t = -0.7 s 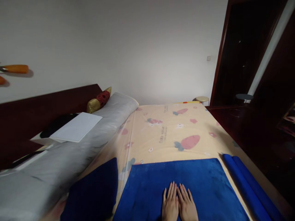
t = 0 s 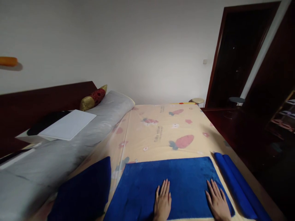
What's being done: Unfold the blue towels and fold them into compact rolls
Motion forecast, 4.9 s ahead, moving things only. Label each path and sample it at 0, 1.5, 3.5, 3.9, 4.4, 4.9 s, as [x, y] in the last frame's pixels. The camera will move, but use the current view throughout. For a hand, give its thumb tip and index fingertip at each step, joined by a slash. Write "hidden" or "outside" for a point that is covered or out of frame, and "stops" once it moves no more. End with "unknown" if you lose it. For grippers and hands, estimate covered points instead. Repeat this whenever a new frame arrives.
blue towel: [170, 187] [170, 178] [170, 179] [171, 180] [170, 176] [174, 186]
left hand: [167, 194]/[170, 181] [167, 174]/[168, 165] [166, 161]/[167, 159] [166, 161]/[167, 160] [166, 157]/[167, 157] [147, 150]/[147, 148]
right hand: [207, 195]/[209, 182] [176, 175]/[174, 166] unknown

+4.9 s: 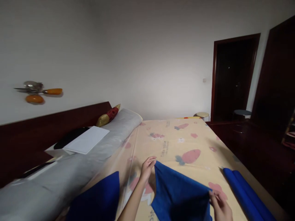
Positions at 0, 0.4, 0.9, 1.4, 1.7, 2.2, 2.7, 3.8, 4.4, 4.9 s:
blue towel: [182, 196] [186, 204] [188, 213] [187, 209] [186, 212] [188, 218] [188, 191] [188, 202] [188, 203] [189, 208]
left hand: [157, 159]/[156, 158] [152, 174]/[154, 169] [153, 189]/[154, 182] [153, 186]/[153, 183] [150, 187]/[150, 187] [147, 186]/[147, 192] [157, 161]/[158, 165] outside outside outside

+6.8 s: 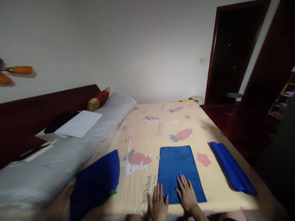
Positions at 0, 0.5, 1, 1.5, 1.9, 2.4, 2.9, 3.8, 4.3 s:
blue towel: [179, 173] [179, 173] [177, 167] [176, 162] [175, 163] [174, 162] [175, 160] [175, 161] [177, 164]
left hand: [166, 196]/[162, 184] [173, 178]/[172, 168] [175, 171]/[175, 161] [167, 152]/[166, 145] [170, 151]/[168, 145] [162, 155]/[161, 148] [172, 154]/[173, 147] [171, 161]/[171, 153] [169, 166]/[169, 158]
right hand: [177, 189]/[177, 177] [179, 178]/[181, 169] [176, 170]/[175, 162] [182, 152]/[184, 145] [180, 151]/[181, 146] [185, 153]/[188, 148] [174, 154]/[176, 148] [177, 159]/[179, 153] [181, 164]/[182, 157]

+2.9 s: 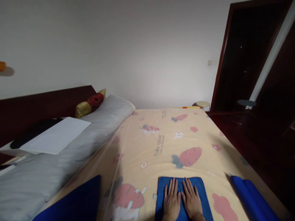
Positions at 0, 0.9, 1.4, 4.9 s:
blue towel: [182, 206] [182, 207] [184, 211] outside
left hand: [177, 193]/[178, 181] [175, 204]/[176, 191] [172, 214]/[173, 199] outside
right hand: [181, 192]/[182, 181] [184, 203]/[186, 190] [190, 213]/[191, 198] outside

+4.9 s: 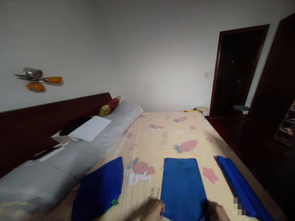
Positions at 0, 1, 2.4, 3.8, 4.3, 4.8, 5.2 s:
left hand: [159, 216]/[164, 214] outside [158, 213]/[161, 208] outside/[180, 210] [169, 220]/[174, 212] [166, 216]/[171, 207] [162, 212]/[168, 208]
right hand: [211, 217]/[207, 215] outside [211, 213]/[208, 213] outside/[185, 212] unknown

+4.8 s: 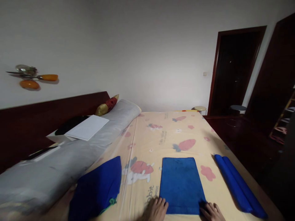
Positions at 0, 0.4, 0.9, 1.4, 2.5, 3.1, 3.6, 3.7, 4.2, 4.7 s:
left hand: [164, 214]/[169, 205] [161, 211]/[166, 206] [157, 220]/[160, 215] [164, 212]/[171, 202] [167, 211]/[169, 205] [166, 206]/[173, 194] [178, 213]/[180, 204] [171, 211]/[173, 202] [171, 218]/[176, 207] [163, 203]/[164, 200]
right hand: [203, 216]/[199, 208] [206, 211]/[205, 210] [212, 215]/[208, 214] [207, 215]/[199, 209] [203, 220]/[196, 205] [199, 208]/[192, 198] [190, 211]/[186, 204] [196, 208]/[193, 201] [203, 219]/[194, 207] [203, 202]/[201, 199]

